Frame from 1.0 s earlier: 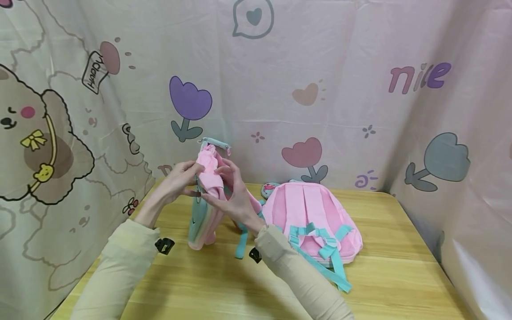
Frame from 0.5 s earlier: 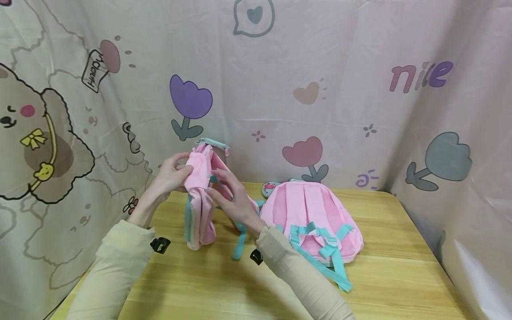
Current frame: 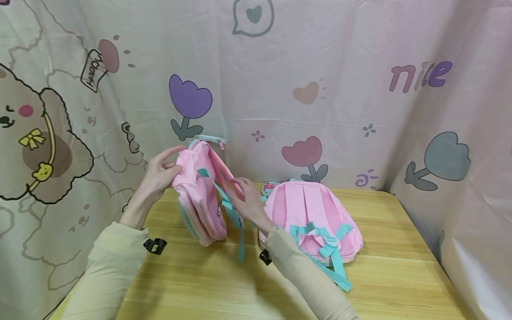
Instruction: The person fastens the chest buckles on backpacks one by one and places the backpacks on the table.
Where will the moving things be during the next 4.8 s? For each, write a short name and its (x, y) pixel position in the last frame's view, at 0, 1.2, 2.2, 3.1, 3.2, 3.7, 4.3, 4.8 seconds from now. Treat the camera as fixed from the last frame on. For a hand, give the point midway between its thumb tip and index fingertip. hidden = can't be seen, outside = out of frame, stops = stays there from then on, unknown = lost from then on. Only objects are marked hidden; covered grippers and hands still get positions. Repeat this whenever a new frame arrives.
pink backpack with teal straps: (200, 193) (202, 194) (198, 191) (205, 203) (205, 206) (207, 212) (211, 218) (213, 218)
left hand: (175, 157) (187, 160) (162, 166) (157, 191) (158, 193) (161, 200) (171, 207) (202, 212)
right hand: (222, 186) (214, 209) (229, 206) (228, 222) (229, 224) (228, 227) (227, 231) (227, 231)

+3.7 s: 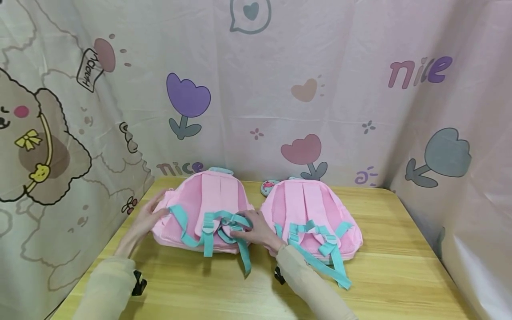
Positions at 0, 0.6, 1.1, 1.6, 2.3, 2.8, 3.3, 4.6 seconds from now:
left hand: (159, 200) (170, 207) (201, 211) (210, 216) (210, 215) (209, 210) (206, 207) (206, 222)

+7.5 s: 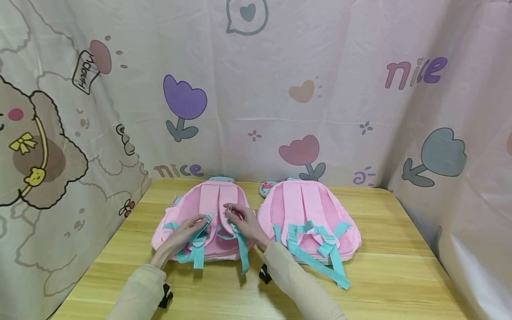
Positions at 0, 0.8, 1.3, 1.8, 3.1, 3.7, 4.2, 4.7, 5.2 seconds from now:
left hand: (201, 224) (201, 222) (201, 223) (202, 224) (205, 228) (205, 228) (206, 229) stops
right hand: (219, 211) (218, 215) (218, 219) (219, 224) (220, 226) (221, 232) stops

